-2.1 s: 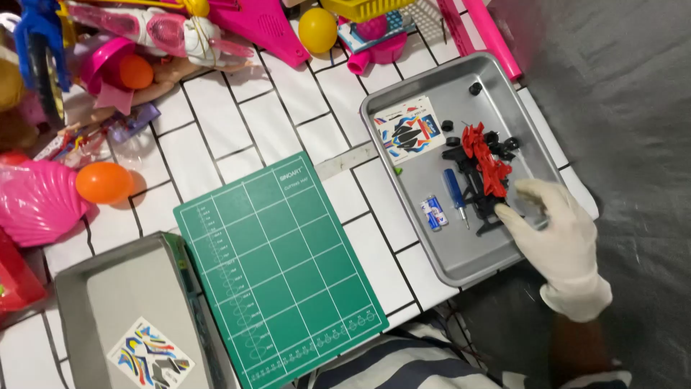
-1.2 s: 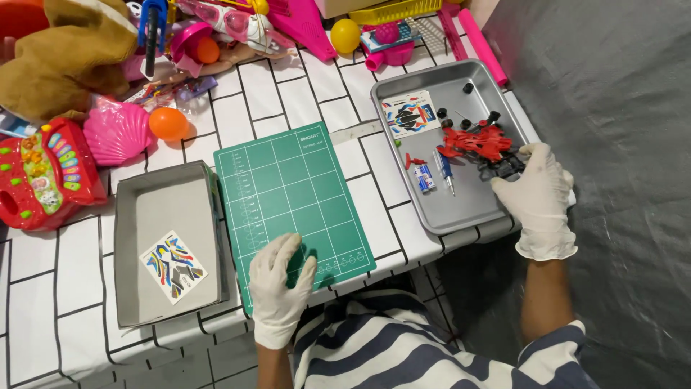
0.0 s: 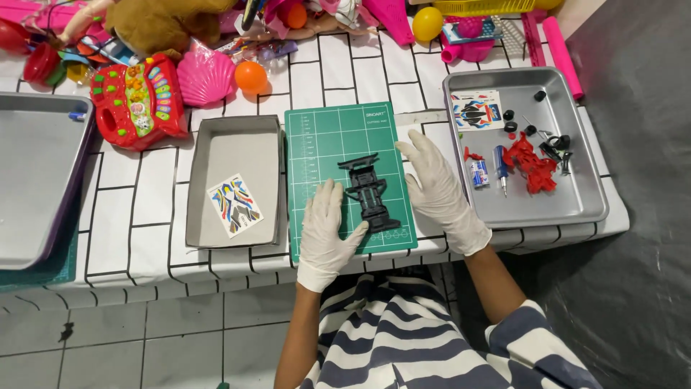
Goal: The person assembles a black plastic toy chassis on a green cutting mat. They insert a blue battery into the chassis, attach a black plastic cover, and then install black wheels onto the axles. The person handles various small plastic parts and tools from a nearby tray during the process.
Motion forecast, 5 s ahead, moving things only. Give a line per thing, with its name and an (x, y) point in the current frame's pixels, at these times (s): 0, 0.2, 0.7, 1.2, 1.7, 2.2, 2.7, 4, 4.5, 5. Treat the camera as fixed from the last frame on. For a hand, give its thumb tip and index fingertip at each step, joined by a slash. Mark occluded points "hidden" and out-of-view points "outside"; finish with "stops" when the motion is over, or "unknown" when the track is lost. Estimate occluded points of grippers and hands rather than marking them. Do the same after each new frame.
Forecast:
red toy car body shell: (530, 164) (530, 164) (528, 162) (529, 186) (506, 188) stops
left hand: (368, 223)/(339, 182) (379, 236)/(346, 188) (379, 231)/(350, 183) (378, 228)/(354, 182) (377, 227)/(355, 182) (379, 227)/(357, 180) (366, 219)/(350, 181) (390, 216)/(362, 188) (386, 216)/(363, 190) (376, 212)/(359, 189)
right hand: (411, 175)/(394, 146) (439, 200)/(437, 175) (531, 167)/(540, 151) (524, 191)/(553, 163) (497, 197)/(513, 171) (558, 176)/(558, 163) (555, 172)/(554, 174) (555, 164)/(556, 149) (546, 162)/(545, 152) (499, 168)/(497, 154)

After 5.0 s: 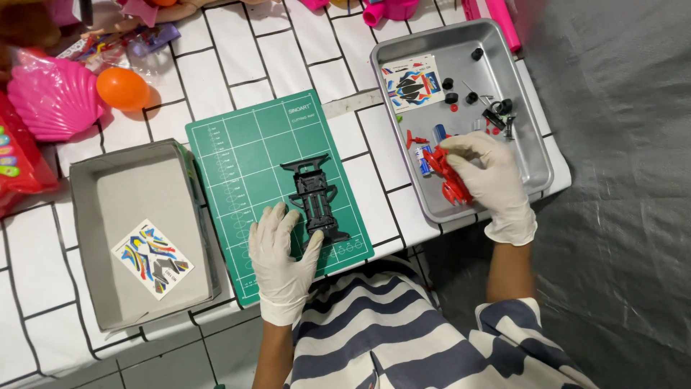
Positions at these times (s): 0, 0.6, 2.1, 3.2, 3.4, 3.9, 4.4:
small bent metal contact strip: (444, 151) (323, 236) (304, 185) (301, 180) (303, 180) hidden hidden
left hand: (321, 232)/(296, 213) (322, 235)/(322, 250) (345, 235)/(283, 189) stops
right hand: (446, 158)/(442, 143) (321, 239)/(318, 220) (307, 184)/(300, 175) (304, 182)/(296, 172) (308, 178)/(300, 171) (311, 183)/(301, 177) (303, 192)/(298, 180)

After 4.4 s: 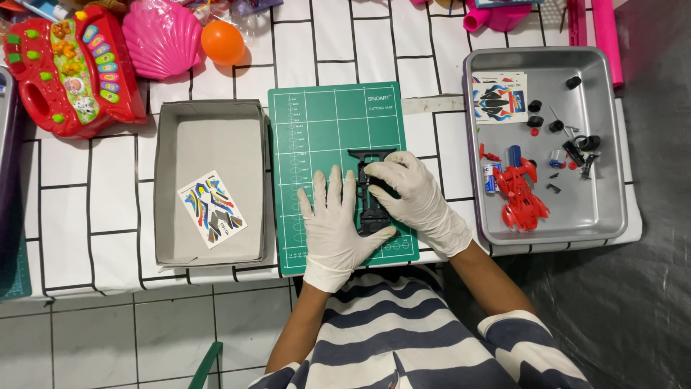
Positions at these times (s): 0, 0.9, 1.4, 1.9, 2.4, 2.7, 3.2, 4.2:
red toy car body shell: (520, 196) (520, 196) (520, 196) (520, 196) (520, 196) (520, 196) (520, 196) (612, 192)
right hand: (368, 183)/(367, 170) (370, 188)/(369, 168) (369, 187)/(363, 167) (373, 182)/(367, 168) (389, 176)/(371, 170) (389, 177)/(372, 169) (460, 178)/(447, 167) (598, 201)/(633, 181)

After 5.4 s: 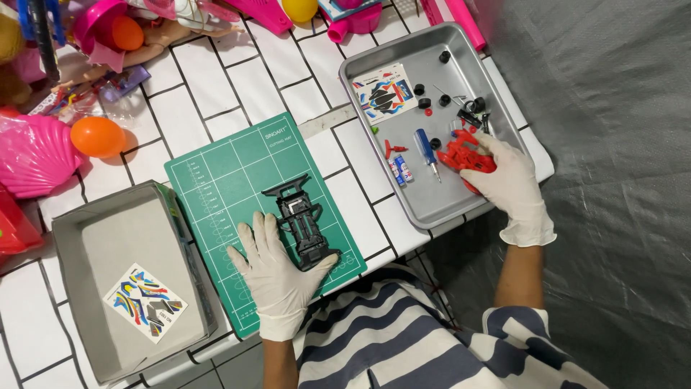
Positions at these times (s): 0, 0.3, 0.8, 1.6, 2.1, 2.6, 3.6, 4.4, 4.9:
small brass contact clip: hidden hidden (493, 125) (296, 206) (295, 208) (294, 205) (294, 210) (296, 210) (300, 209)
right hand: (464, 173)/(473, 134) (499, 133)/(487, 125) (489, 125)/(485, 128) (298, 205)/(298, 205) (298, 211)/(298, 207) (297, 205)/(297, 204) (298, 210)/(295, 208) (311, 202)/(296, 207) (328, 197)/(304, 198)

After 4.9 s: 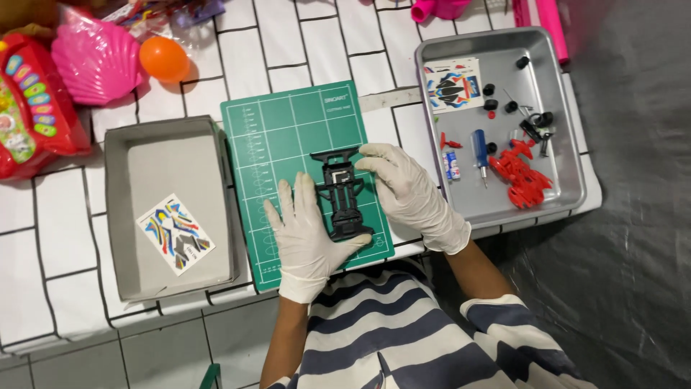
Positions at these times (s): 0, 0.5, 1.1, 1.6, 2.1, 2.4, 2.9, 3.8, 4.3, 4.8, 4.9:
small silver motor with blue end cap: (517, 135) (517, 135) (517, 135) (517, 135) (517, 135) (517, 135) (519, 134) (522, 132) (402, 218) (392, 217) (393, 215)
tiny pale motor fitting: hidden hidden hidden hidden (417, 194) (382, 222) (367, 206) (361, 219) (377, 229) (384, 229) (385, 229)
left hand: (372, 240)/(309, 177) (368, 238)/(302, 177) (368, 240)/(301, 177) (366, 240)/(302, 178) (358, 218)/(358, 203) (389, 224)/(378, 216) (363, 225)/(362, 202) (366, 230)/(360, 218) (383, 229)/(370, 218) (388, 226)/(384, 223) (383, 221)/(379, 221)
right hand: (382, 172)/(358, 167) (575, 133)/(558, 124) (552, 132)/(540, 135) (551, 136)/(543, 141) (413, 196)/(417, 186) (376, 228)/(379, 219) (526, 130)/(527, 130) (517, 135)/(532, 123) (406, 211)/(396, 187) (384, 211)/(393, 200) (385, 210)/(393, 200)

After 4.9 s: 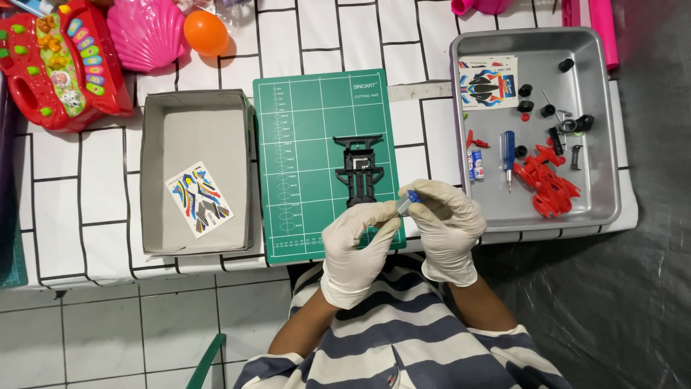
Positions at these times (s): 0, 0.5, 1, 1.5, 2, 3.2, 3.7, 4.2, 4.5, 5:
small silver motor with blue end cap: (407, 202) (401, 204) (398, 201) (393, 202) (388, 212) (377, 221) (388, 239) (407, 228) (404, 210) (380, 190)
tiny pale motor fitting: (397, 214) (392, 210) hidden hidden hidden hidden hidden hidden hidden (370, 193)
left hand: (396, 206)/(392, 205) (401, 216)/(386, 196) (383, 209)/(375, 195) (398, 215)/(386, 219) (384, 219)/(378, 219) (377, 230)/(374, 229) (386, 246)/(383, 246) (401, 235)/(396, 238) (399, 224)/(390, 217) (368, 191)/(371, 187)
right hand: (400, 197)/(409, 188) (398, 196)/(407, 187) (388, 203)/(404, 184) (387, 206)/(399, 187) (393, 214)/(392, 191) (375, 221)/(378, 207) (380, 240)/(385, 226) (403, 229)/(413, 213) (402, 207)/(414, 195) (387, 196)/(390, 177)

